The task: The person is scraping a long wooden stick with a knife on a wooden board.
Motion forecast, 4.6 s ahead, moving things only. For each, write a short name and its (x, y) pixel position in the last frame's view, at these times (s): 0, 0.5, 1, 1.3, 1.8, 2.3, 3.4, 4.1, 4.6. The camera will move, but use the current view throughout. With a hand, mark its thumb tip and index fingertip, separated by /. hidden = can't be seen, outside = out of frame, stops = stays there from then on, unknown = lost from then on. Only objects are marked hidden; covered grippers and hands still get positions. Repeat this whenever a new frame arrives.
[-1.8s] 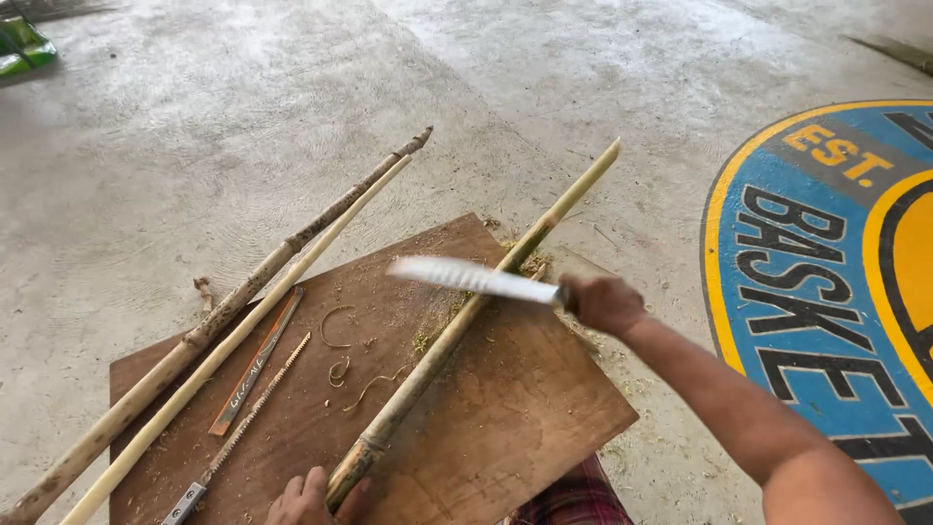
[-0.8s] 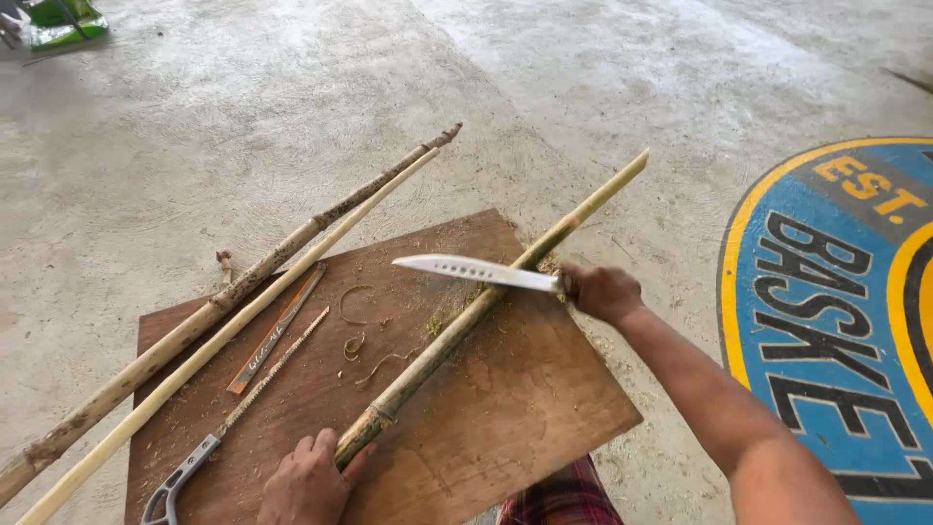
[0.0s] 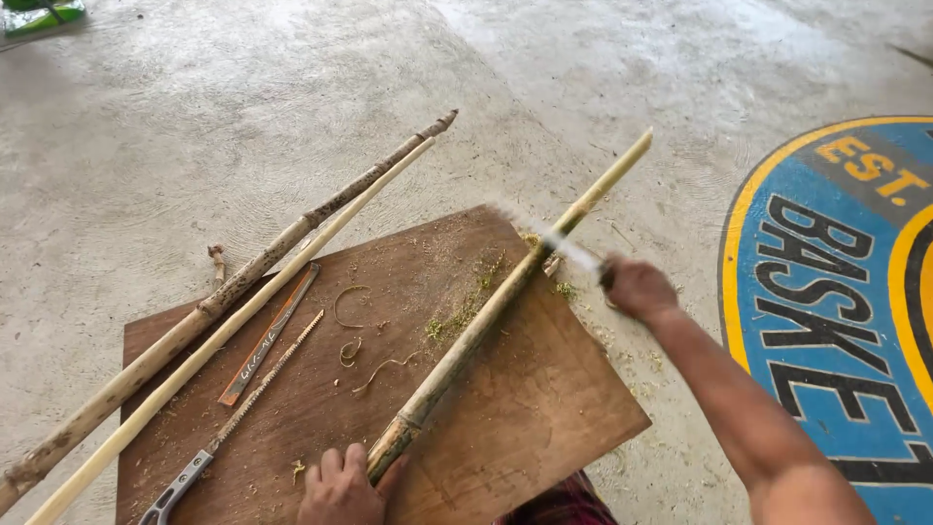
large knife with dark handle: (561, 245) (522, 250) (496, 262) (585, 210) (584, 205) (603, 207) (522, 275) (600, 213) (594, 198)
right hand: (605, 269)/(607, 278) (578, 272)/(584, 275) (575, 280)/(583, 276) (625, 253)/(632, 253) (632, 250)/(636, 255) (649, 255)/(659, 255) (596, 272)/(600, 271) (628, 260)/(636, 256) (616, 244)/(625, 242)

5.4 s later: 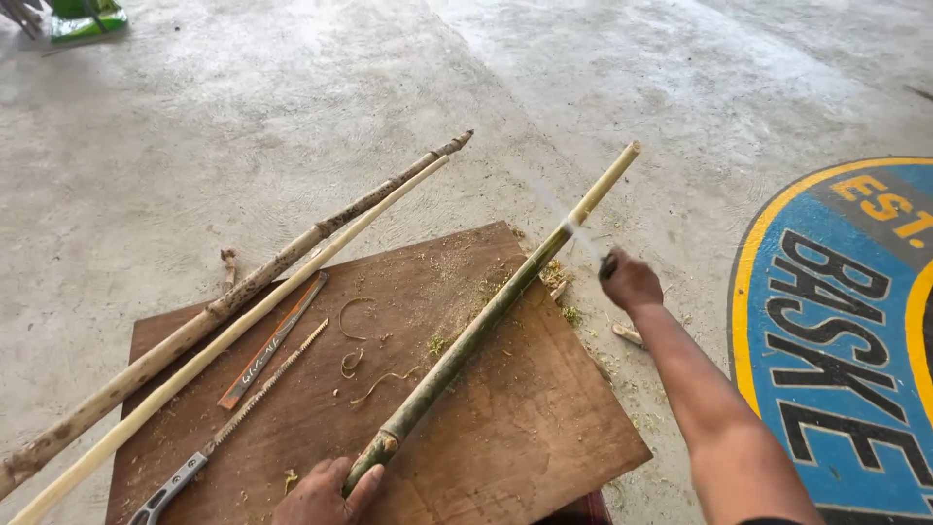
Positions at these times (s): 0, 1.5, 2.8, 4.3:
large knife with dark handle: (574, 230) (494, 294) (471, 311) (557, 242)
left hand: (376, 471)/(356, 477) (383, 483)/(356, 476) (388, 496)/(362, 468) (390, 495)/(364, 474)
right hand: (606, 257)/(608, 268) (571, 292)/(576, 300) (563, 300)/(574, 303) (608, 272)/(613, 278)

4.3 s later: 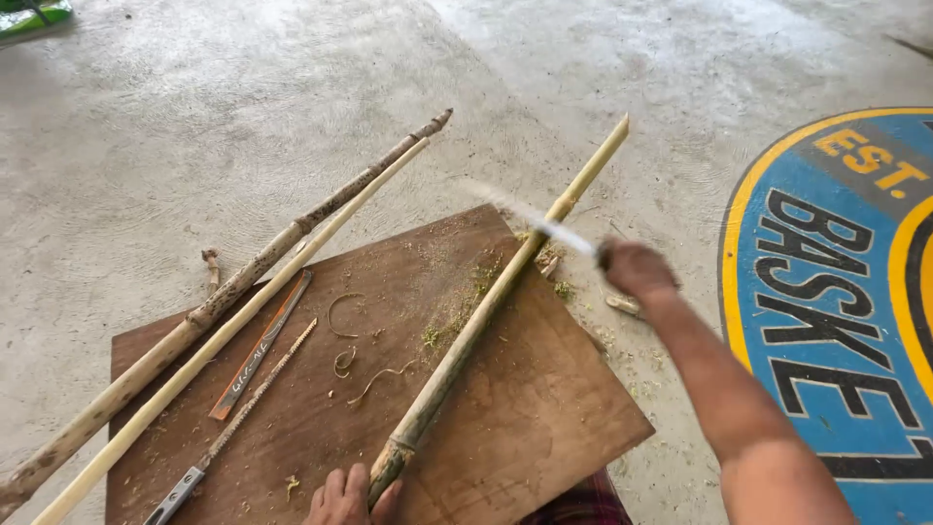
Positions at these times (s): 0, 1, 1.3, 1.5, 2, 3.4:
large knife with dark handle: (551, 229) (549, 220) (642, 207) (639, 219) (617, 220) (555, 217)
left hand: (392, 493)/(365, 474) (384, 486)/(358, 466) (383, 488)/(357, 466) (380, 495)/(352, 472) (371, 482)/(355, 461) (380, 466)/(339, 464)
right hand: (604, 258)/(609, 263) (599, 265)/(607, 268) (651, 264)/(660, 265) (654, 273)/(668, 270) (637, 267)/(645, 273) (589, 252)/(594, 255)

